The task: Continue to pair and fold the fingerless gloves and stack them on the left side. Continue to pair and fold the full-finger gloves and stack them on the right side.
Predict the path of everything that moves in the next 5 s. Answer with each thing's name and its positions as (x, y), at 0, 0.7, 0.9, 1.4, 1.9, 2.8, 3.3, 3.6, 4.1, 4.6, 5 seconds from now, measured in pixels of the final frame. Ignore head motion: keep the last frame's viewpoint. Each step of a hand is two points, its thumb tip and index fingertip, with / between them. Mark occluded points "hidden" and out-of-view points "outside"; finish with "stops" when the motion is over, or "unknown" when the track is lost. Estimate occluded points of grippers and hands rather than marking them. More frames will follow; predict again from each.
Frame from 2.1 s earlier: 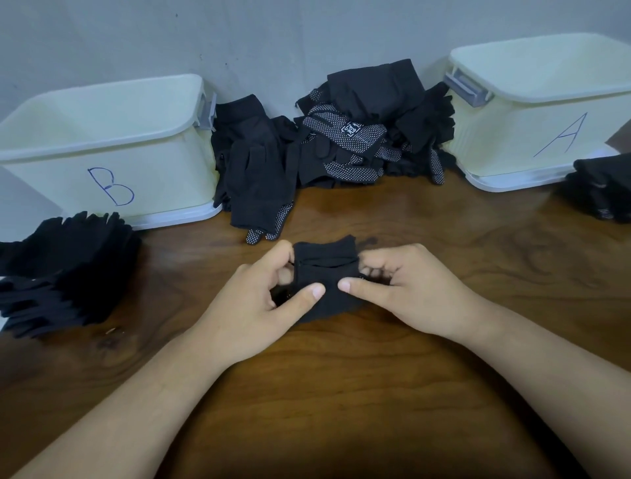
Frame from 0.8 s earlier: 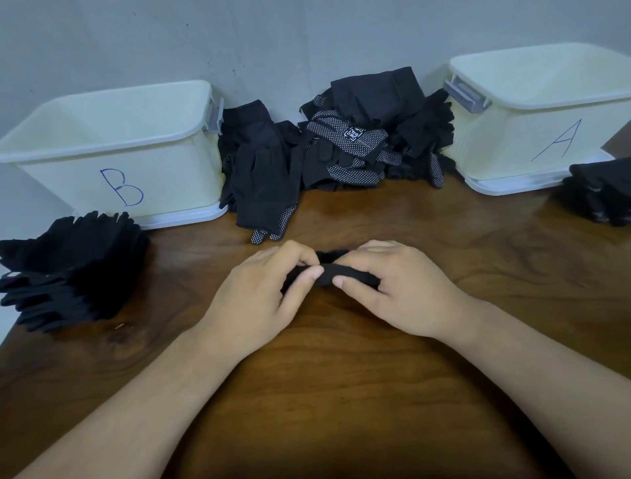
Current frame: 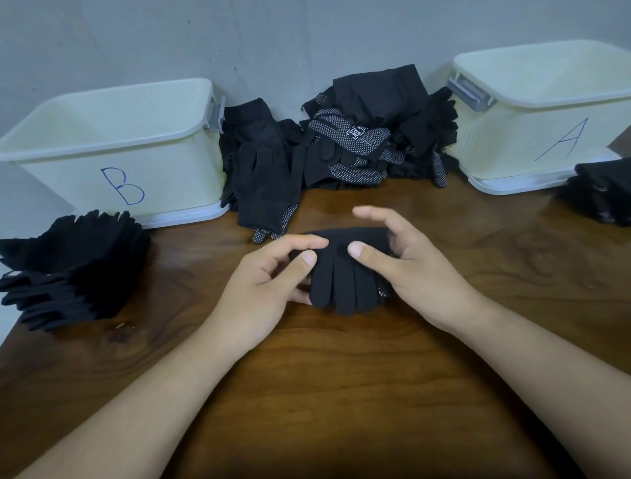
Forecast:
folded pair of black gloves: (345, 269) (398, 221) (483, 206) (616, 168) (606, 183) (610, 171) stops
black glove with white dots: (267, 188) (267, 188) (267, 188) (267, 188) (267, 188) (267, 188) (267, 188) (267, 188) (260, 187) (284, 181) (339, 227)
left hand: (307, 256)/(325, 244) (397, 229)/(405, 199) (504, 212)/(510, 183) outside outside/(625, 156) (556, 198)/(553, 192) (341, 241)/(348, 237) (285, 233)/(295, 228) (245, 223)/(234, 195) (268, 229)/(259, 201) (268, 231)/(256, 194)
right hand: (353, 248)/(352, 210) (436, 223)/(432, 199) (543, 210)/(542, 188) outside outside (615, 187)/(609, 180) (411, 227)/(404, 223) (323, 208)/(317, 201) (268, 228)/(260, 206) (308, 187)/(296, 180) (375, 231)/(364, 232)

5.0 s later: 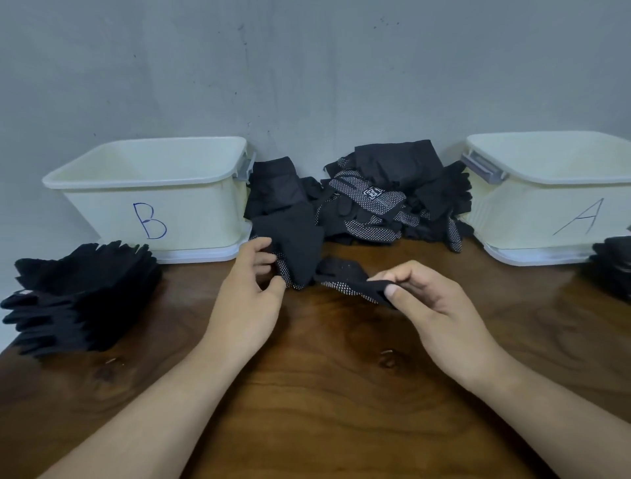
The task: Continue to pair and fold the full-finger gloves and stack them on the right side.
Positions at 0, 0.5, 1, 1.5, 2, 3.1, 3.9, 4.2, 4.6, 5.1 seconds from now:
black glove with white dots: (350, 281) (366, 289) (388, 325) (388, 345) (376, 341) (381, 353) (389, 355) stops
black glove with white dots: (294, 244) (308, 245) (309, 251) (309, 251) (309, 251) (309, 251) (309, 251) (309, 251) (348, 264) (366, 259)
black glove with white dots: hidden (279, 242) (279, 242) (279, 242) (279, 242) (279, 242) (279, 242) (279, 242) (279, 242) (270, 278)
left hand: (278, 277)/(271, 240) (300, 293)/(321, 267) (287, 282)/(307, 267) (288, 281)/(307, 267) (295, 288)/(309, 269) (371, 387)/(359, 286) (306, 289)/(300, 252) (302, 282)/(293, 243) (305, 287)/(316, 275) (276, 277)/(267, 268)
right hand: (388, 288)/(376, 287) (392, 277)/(390, 286) (417, 240)/(393, 247) (400, 306)/(380, 320) (371, 331)/(356, 324) (365, 366)/(358, 282) (372, 258)/(361, 240) (371, 262)/(361, 244) (355, 293)/(333, 276) (363, 285)/(346, 266)

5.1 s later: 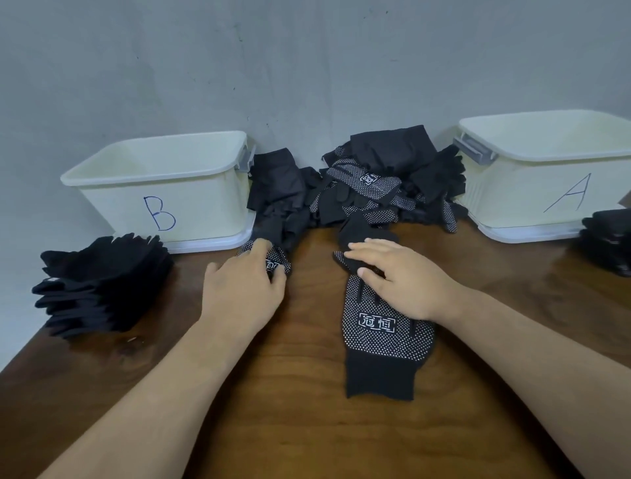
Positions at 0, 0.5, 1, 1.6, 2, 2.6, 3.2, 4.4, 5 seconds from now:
black glove with white dots: (363, 241) (375, 229) (352, 237) (338, 263) (295, 241) stops
black glove with white dots: (271, 257) (278, 259) (271, 254) (263, 259) stops
black glove with white dots: (366, 181) (366, 181) (366, 181) (366, 181) (366, 181) (362, 171) (325, 207) stops
black glove with white dots: (371, 214) (371, 214) (371, 214) (371, 214) (371, 214) (371, 214) (376, 210) (424, 258) (417, 261)
left hand: (278, 261)/(270, 253) (271, 243)/(272, 248) (304, 243)/(317, 241) (287, 227)/(293, 241) (274, 240)/(267, 220) (305, 271)/(303, 255) (304, 271)/(300, 252) (305, 278)/(303, 261) (313, 273)/(315, 260)
right hand: (360, 265)/(345, 248) (382, 218)/(372, 210) (374, 228)/(348, 210) (350, 247)/(331, 232) (372, 223)/(361, 200) (390, 205)/(394, 171) (408, 210)/(385, 209) (483, 246)/(462, 232) (389, 245)/(392, 229)

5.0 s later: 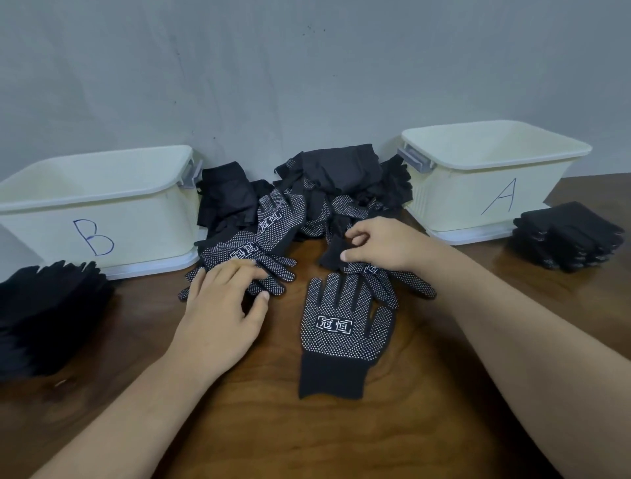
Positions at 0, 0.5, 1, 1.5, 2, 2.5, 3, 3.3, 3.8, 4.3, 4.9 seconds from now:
black glove with white dots: (370, 269) (356, 207) (284, 260) (255, 283) (322, 222) (329, 236) (343, 316) (350, 322) (352, 328) (354, 339) (350, 331)
left hand: (265, 290)/(267, 276) (317, 349)/(328, 318) (225, 243)/(246, 246) (193, 221)/(211, 259) (286, 296)/(287, 303) (317, 342)/(308, 314) (318, 340)/(300, 313) (318, 337)/(308, 307) (314, 338)/(324, 319) (318, 344)/(327, 321) (325, 346)/(317, 300)
right hand: (342, 256)/(345, 239) (369, 167)/(358, 158) (282, 207)/(285, 209) (262, 221)/(270, 234) (326, 173)/(319, 175) (334, 199)/(330, 203) (371, 335)/(361, 323) (369, 359)/(337, 334) (365, 366)/(335, 326) (390, 309)/(383, 299) (360, 384)/(350, 358)

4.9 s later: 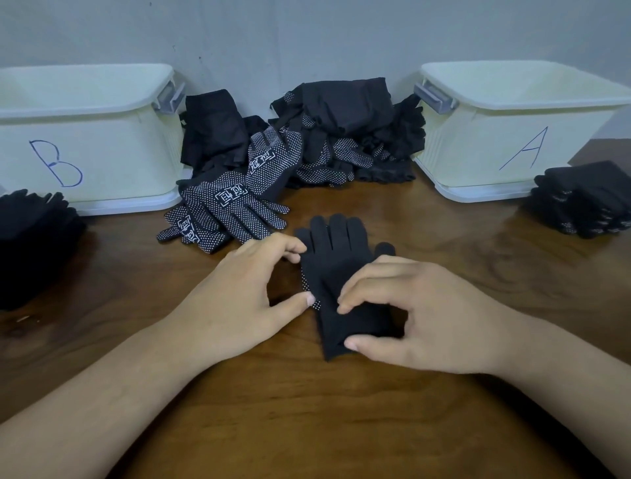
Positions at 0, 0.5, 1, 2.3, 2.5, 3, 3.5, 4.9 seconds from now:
black glove with white dots: (340, 301) (340, 301) (340, 301) (340, 301) (340, 301) (340, 301) (340, 301) (362, 291)
black glove with white dots: (343, 282) (345, 282) (346, 285) (350, 282) (350, 280) (357, 283) (360, 287) (355, 280)
left hand: (314, 297)/(309, 248) (314, 295)/(312, 251) (300, 280)/(320, 259) (310, 293)/(318, 263) (318, 292)/(323, 256) (317, 293)/(330, 270) (316, 310)/(331, 303) (340, 297)/(349, 294)
right hand: (350, 339)/(341, 311) (347, 320)/(346, 319) (349, 295)/(358, 319) (360, 333)/(355, 320) (362, 313)/(354, 311) (363, 333)/(358, 329) (400, 309)/(397, 305) (374, 331)/(363, 301)

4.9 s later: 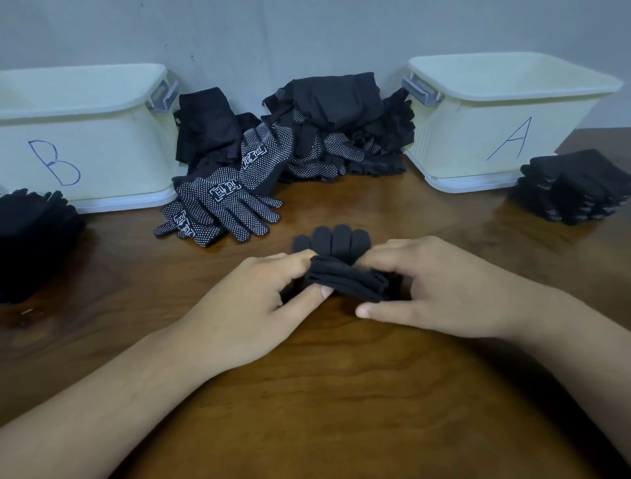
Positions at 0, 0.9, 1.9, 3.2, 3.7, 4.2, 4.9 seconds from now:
black glove with white dots: (340, 271) (344, 281) (345, 271) (513, 201) (502, 197) (520, 197) (520, 197)
black glove with white dots: (342, 267) (343, 275) (343, 268) (518, 201) (505, 198) (519, 200) (519, 200)
left hand: (328, 282)/(338, 281) (323, 287)/(325, 251) (319, 231)/(343, 219) (474, 195)/(473, 199) (446, 186)/(453, 179) (434, 185)/(439, 188) (342, 227)/(340, 220)
right hand: (361, 314)/(351, 287) (362, 278)/(380, 261) (365, 241)/(353, 236) (494, 198)/(490, 185) (487, 199)/(479, 184) (467, 209)/(476, 186) (418, 211)/(405, 189)

